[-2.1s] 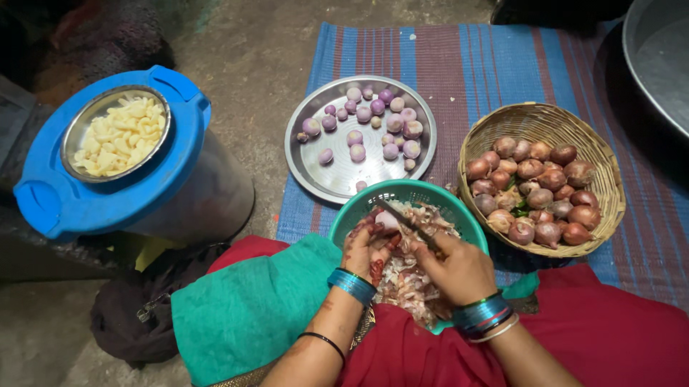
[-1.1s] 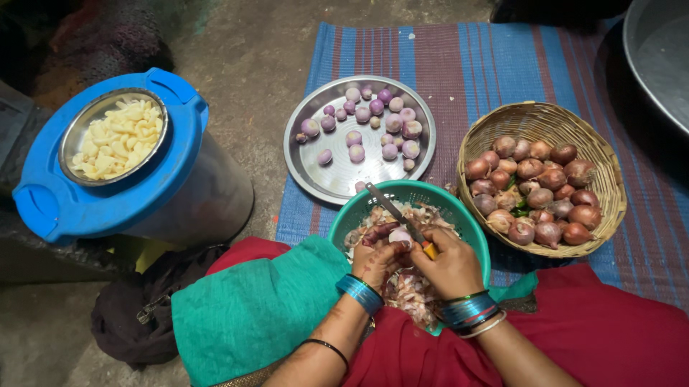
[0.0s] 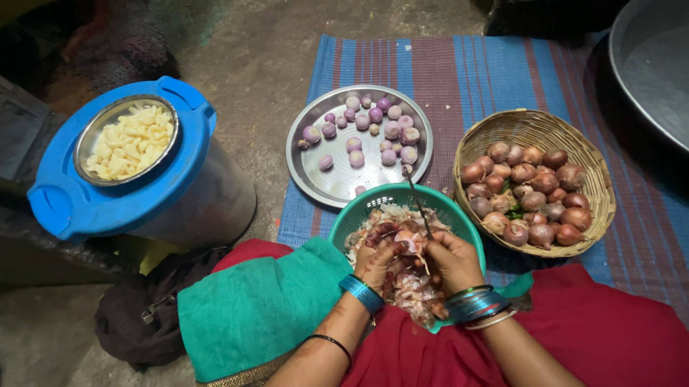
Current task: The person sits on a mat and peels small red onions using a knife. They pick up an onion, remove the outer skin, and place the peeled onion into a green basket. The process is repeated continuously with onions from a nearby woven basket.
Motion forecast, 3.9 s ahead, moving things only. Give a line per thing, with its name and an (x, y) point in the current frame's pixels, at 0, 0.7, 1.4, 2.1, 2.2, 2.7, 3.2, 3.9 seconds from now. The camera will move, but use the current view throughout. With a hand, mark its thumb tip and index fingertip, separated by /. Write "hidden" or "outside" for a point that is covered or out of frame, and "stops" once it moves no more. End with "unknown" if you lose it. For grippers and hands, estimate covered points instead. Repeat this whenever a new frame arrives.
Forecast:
knife with yellow handle: (421, 213) (426, 216) (421, 221) (415, 226) (414, 227) (417, 222) (430, 212) (456, 204)
left hand: (403, 245)/(395, 226) (397, 242)/(399, 224) (393, 239)/(404, 223) (391, 237)/(409, 236) (393, 237)/(411, 239) (399, 241)/(415, 234) (410, 259)/(417, 238) (411, 265)/(412, 232)
right hand: (427, 243)/(423, 246) (418, 246)/(418, 248) (443, 235)/(438, 236) (424, 253)/(428, 238) (424, 254)/(427, 241) (425, 250)/(434, 242) (437, 242)/(443, 236) (447, 234)/(454, 231)

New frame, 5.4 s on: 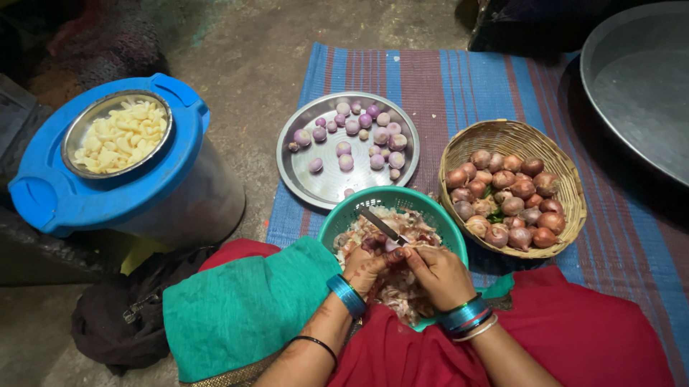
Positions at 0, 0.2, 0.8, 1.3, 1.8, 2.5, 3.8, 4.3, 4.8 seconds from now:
knife with yellow handle: (388, 229) (391, 226) (399, 231) (412, 217) (435, 211) (402, 225) (525, 139) (532, 127) (412, 210)
small pale purple onion: (392, 244) (392, 241) (387, 240) (402, 253) (392, 237) (349, 202) (375, 180) stops
small reddish-brown onion: (532, 167) (532, 167) (532, 167) (532, 167) (532, 167) (532, 167) (530, 160) (524, 153) (401, 233)
left hand: (400, 253)/(400, 240) (400, 250)/(395, 233) (394, 249)/(379, 230) (397, 268)/(403, 223) (399, 252)/(396, 224) (344, 196)/(347, 198) (370, 237)/(379, 230) (380, 241)/(386, 235) (398, 250)/(398, 222)
right hand: (407, 252)/(414, 264) (413, 251)/(410, 267) (419, 245)/(428, 276) (414, 247)/(412, 244) (427, 250)/(430, 240) (418, 243)/(436, 273) (527, 159)/(533, 157) (520, 156)/(532, 154) (432, 223)/(419, 231)

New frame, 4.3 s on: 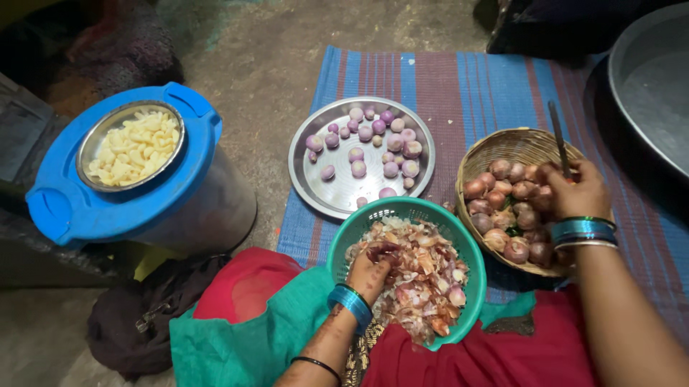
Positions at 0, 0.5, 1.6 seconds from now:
knife with yellow handle: (560, 142) (426, 231) (409, 247)
small reddish-brown onion: (550, 172) (414, 260) (406, 273)
left hand: (391, 259)/(398, 252) (410, 274)/(410, 242) (406, 280)/(405, 253)
right hand: (545, 173)/(559, 170) (447, 247)/(433, 254) (420, 273)/(427, 284)

